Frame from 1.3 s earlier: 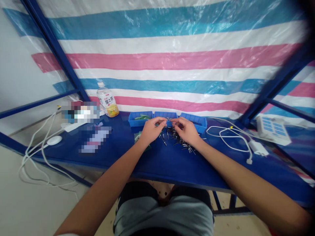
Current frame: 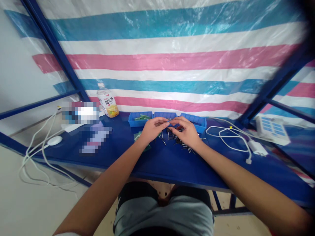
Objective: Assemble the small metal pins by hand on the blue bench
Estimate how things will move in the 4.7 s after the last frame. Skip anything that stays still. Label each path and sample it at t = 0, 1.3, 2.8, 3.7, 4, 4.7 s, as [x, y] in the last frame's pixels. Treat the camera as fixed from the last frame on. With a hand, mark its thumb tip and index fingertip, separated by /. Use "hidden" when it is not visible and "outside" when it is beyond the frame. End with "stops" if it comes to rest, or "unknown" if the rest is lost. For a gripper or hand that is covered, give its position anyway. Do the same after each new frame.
pile of small metal pins: [181, 140] [181, 140] [181, 140] [184, 138] [183, 138] [172, 136]
right hand: [171, 128]/[169, 124] [171, 128]/[171, 118] [174, 133]/[176, 127] [194, 153]/[185, 133] [191, 149]/[185, 133] [179, 132]/[177, 126]

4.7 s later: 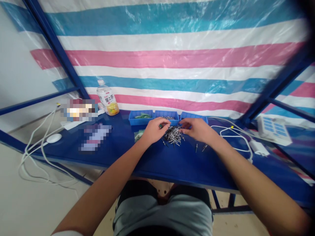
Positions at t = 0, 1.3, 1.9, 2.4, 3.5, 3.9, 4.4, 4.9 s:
left hand: [169, 125]/[171, 125] [170, 129]/[174, 128] [171, 130]/[175, 126] [172, 127]/[175, 123] [175, 128]/[175, 125] [172, 124]/[173, 125] [175, 128]/[175, 126] [167, 120]/[168, 118]
right hand: [180, 131]/[178, 126] [173, 136]/[176, 135] [174, 130]/[174, 131] [174, 126]/[175, 126] [173, 128]/[171, 128] [171, 129]/[171, 134] [174, 128]/[173, 129] [175, 119]/[173, 123]

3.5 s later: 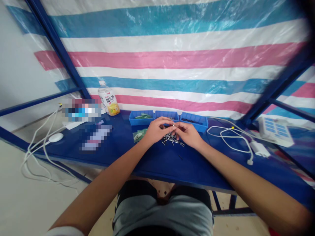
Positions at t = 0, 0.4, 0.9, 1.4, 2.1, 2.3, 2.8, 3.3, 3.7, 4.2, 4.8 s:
left hand: [175, 128]/[175, 125] [172, 124]/[173, 125] [175, 129]/[175, 126] [167, 120]/[168, 119] [166, 122]/[167, 119] [166, 122]/[168, 119] [175, 130]/[175, 125] [173, 128]/[172, 121] [171, 129]/[171, 122] stops
right hand: [173, 128]/[171, 128] [171, 129]/[171, 134] [173, 128]/[173, 129] [175, 119]/[174, 123] [179, 162]/[184, 159] [178, 155]/[183, 155] [175, 124]/[177, 128] [174, 124]/[176, 126] [173, 128]/[173, 129] [176, 125]/[175, 123] [173, 129]/[172, 126]

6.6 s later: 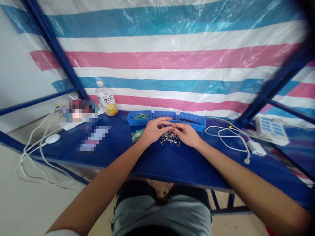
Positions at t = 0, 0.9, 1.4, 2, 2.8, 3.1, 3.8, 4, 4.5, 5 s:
left hand: [171, 128]/[172, 119] [167, 122]/[168, 119] [167, 123]/[168, 119] [170, 126]/[170, 120] [168, 122]/[167, 119] [171, 127]/[172, 121] [169, 127]/[168, 126] [170, 129]/[168, 129] [170, 128]/[168, 123] [169, 124]/[167, 116]
right hand: [171, 129]/[170, 132] [169, 135]/[165, 132] [172, 132]/[170, 131] [173, 127]/[173, 121] [174, 129]/[169, 119] [176, 125]/[173, 121] [173, 126]/[172, 123] [172, 128]/[171, 120] [172, 127]/[172, 121] [174, 129]/[169, 122]

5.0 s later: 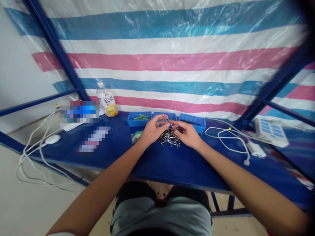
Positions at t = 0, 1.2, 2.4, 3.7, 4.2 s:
left hand: [170, 125]/[167, 118] [171, 130]/[169, 128] [172, 129]/[172, 127] [167, 123]/[167, 122] [167, 124]/[168, 123]
right hand: [174, 130]/[169, 123] [173, 128]/[172, 128] [171, 130]/[170, 129] [168, 138]/[167, 133] [172, 136]/[169, 134]

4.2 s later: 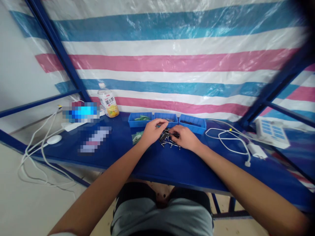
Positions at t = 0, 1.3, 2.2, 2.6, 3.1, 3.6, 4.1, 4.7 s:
left hand: [168, 124]/[169, 124] [170, 128]/[171, 126] [170, 129]/[173, 125] [168, 126]/[166, 123] [170, 128]/[167, 124] [171, 128]/[170, 121] [170, 128]/[171, 126] [171, 131]/[167, 126]
right hand: [173, 136]/[170, 135] [172, 130]/[172, 125] [174, 130]/[172, 129] [173, 129]/[171, 126] [173, 129]/[173, 129] [175, 130]/[171, 124] [169, 133]/[171, 128] [172, 128]/[172, 129]

